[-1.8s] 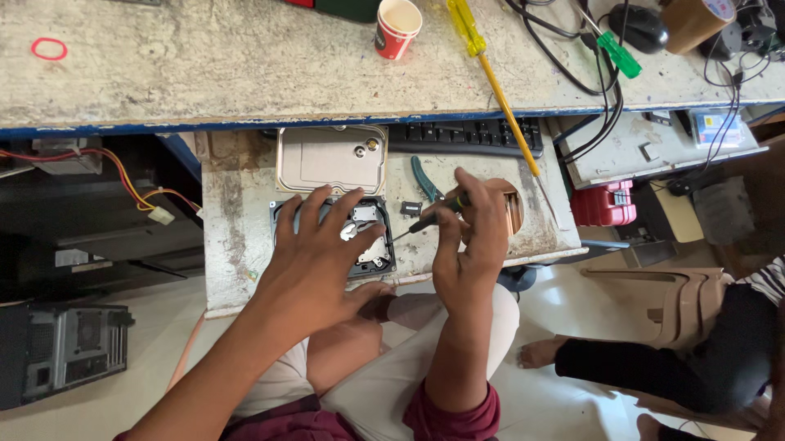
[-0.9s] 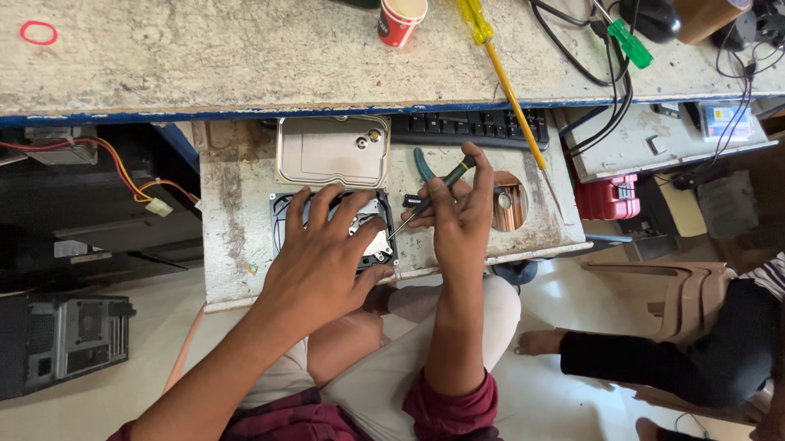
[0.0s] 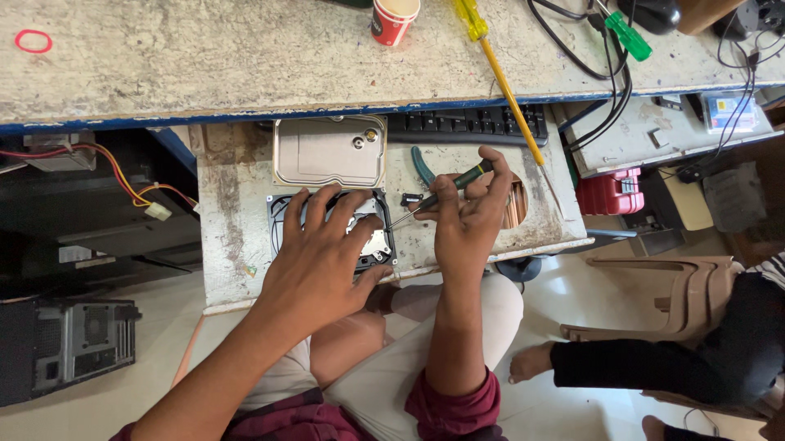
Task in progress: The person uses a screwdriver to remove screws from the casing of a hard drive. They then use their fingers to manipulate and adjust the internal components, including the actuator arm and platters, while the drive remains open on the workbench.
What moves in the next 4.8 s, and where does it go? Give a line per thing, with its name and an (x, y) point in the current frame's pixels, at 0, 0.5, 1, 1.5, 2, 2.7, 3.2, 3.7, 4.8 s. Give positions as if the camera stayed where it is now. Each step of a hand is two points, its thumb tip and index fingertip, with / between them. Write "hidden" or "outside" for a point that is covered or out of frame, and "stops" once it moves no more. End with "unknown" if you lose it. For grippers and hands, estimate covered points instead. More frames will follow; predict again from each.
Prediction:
small green and black screwdriver: (442, 192) (438, 194) (436, 194) (427, 193) (429, 194) (441, 197) (444, 215) (414, 203) (418, 217)
left hand: (384, 274)/(374, 223) (385, 273)/(372, 223) (387, 275)/(372, 222) (386, 274)/(372, 226) (385, 274)/(373, 229) (377, 252)/(371, 236) (378, 257)/(370, 248) (375, 258)/(371, 245) (362, 244)/(362, 225)
right hand: (442, 177)/(483, 148) (441, 175)/(473, 149) (439, 175)/(471, 149) (427, 177)/(455, 148) (431, 176)/(460, 146) (461, 170)/(482, 142) (438, 179)/(442, 143) (386, 210)/(394, 174) (397, 227)/(399, 219)

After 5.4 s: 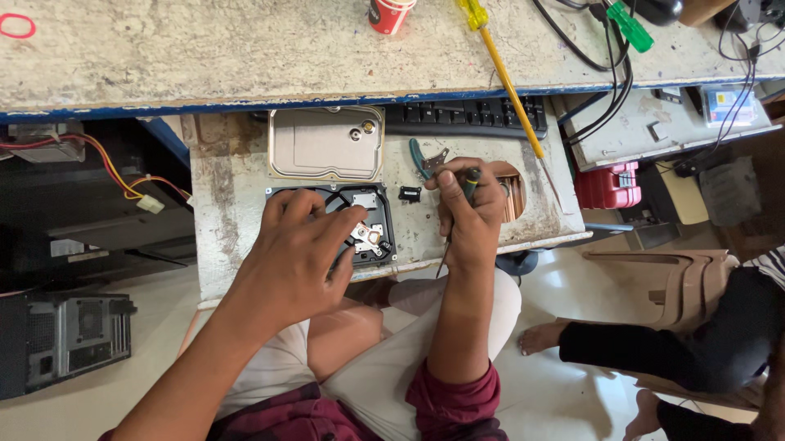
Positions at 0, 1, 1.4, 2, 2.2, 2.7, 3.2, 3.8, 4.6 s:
left hand: (348, 257)/(360, 212) (354, 257)/(366, 204) (355, 259)/(371, 196) (353, 257)/(369, 190) (353, 258)/(369, 191) (352, 258)/(368, 192) (352, 258)/(373, 195) stops

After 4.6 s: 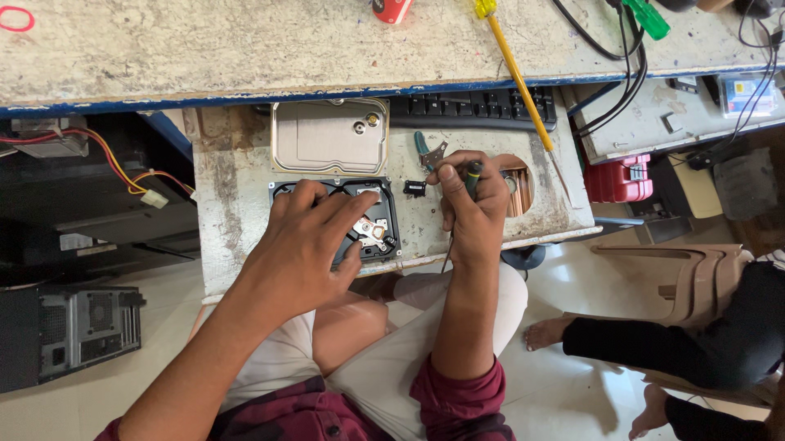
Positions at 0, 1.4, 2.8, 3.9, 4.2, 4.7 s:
small green and black screwdriver: (462, 206) (462, 205) (461, 206) (463, 207) (489, 199) (543, 217)
silver hard drive magnet plate: hidden hidden hidden hidden (435, 183) (484, 229)
right hand: (445, 166)/(445, 168) (444, 168)/(444, 168) (444, 167)/(443, 167) (445, 170)/(444, 168) (458, 184)/(460, 177) (513, 198)/(517, 194)

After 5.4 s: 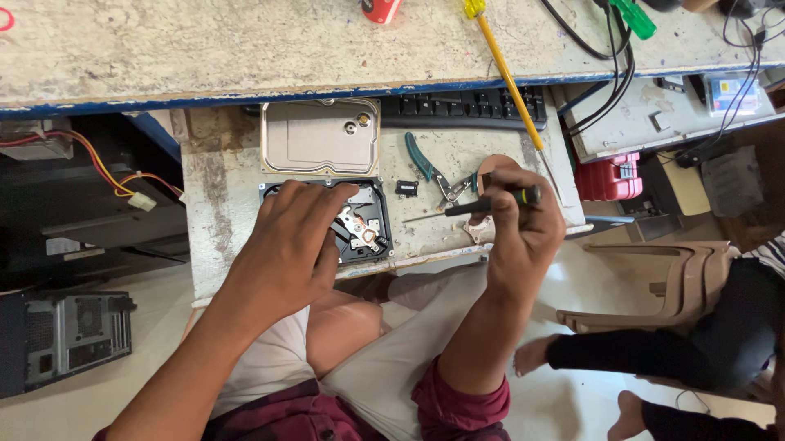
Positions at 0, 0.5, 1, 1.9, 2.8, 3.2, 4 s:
small green and black screwdriver: (476, 206) (444, 195) (495, 206) (386, 198) (404, 206) stops
left hand: (330, 243)/(350, 186) (342, 249)/(354, 207) (333, 237)/(345, 204) (336, 243)/(341, 206) stops
right hand: (503, 189)/(500, 174) (469, 173)/(490, 150) (451, 225)/(449, 206) (349, 239)/(361, 218) (371, 246)/(374, 220) stops

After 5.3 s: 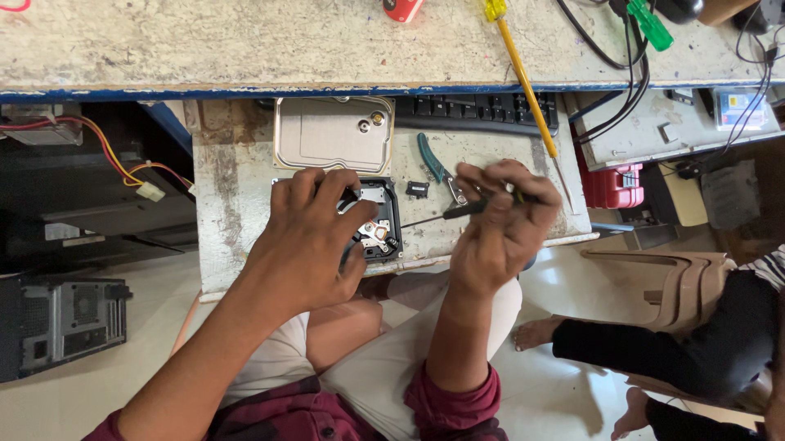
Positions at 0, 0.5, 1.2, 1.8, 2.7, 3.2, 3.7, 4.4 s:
small green and black screwdriver: (464, 209) (446, 210) (418, 203) (429, 204) (446, 207) (471, 189) (460, 196) (450, 205)
left hand: (355, 255)/(368, 210) (352, 241)/(363, 206) (350, 245)/(363, 206) (350, 244)/(360, 202) (349, 245)/(360, 205) (367, 250)/(364, 185) (370, 257)/(363, 181) (367, 257)/(374, 213)
right hand: (504, 193)/(522, 179) (480, 196)/(502, 186) (394, 203)/(436, 164) (383, 197)/(403, 168) (473, 202)/(497, 167) (510, 179)/(530, 157) (495, 185)/(514, 166) (476, 196)/(503, 173)

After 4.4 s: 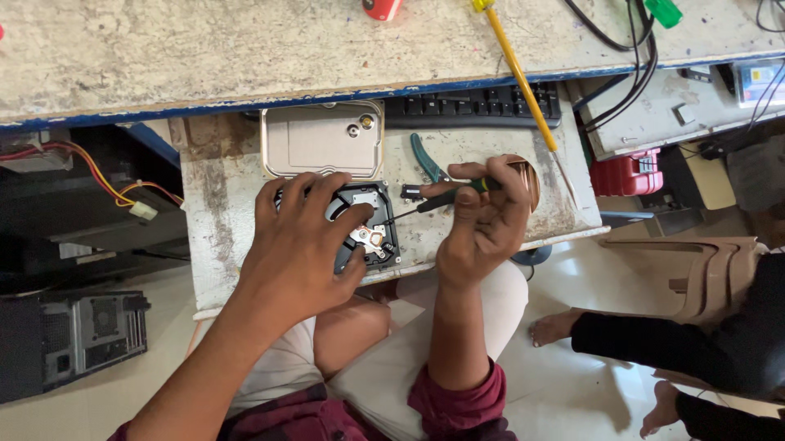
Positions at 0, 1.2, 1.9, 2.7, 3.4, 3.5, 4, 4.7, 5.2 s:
left hand: (358, 257)/(362, 211) (355, 259)/(366, 224) (355, 258)/(369, 221) (376, 288)/(369, 221) stops
right hand: (466, 189)/(494, 161) (458, 174)/(489, 146) (456, 185)/(494, 159) (442, 176)/(467, 157) (477, 185)/(500, 162) (474, 191)/(503, 171) (457, 188)/(488, 167) (475, 196)/(493, 182) (483, 183)/(507, 154)

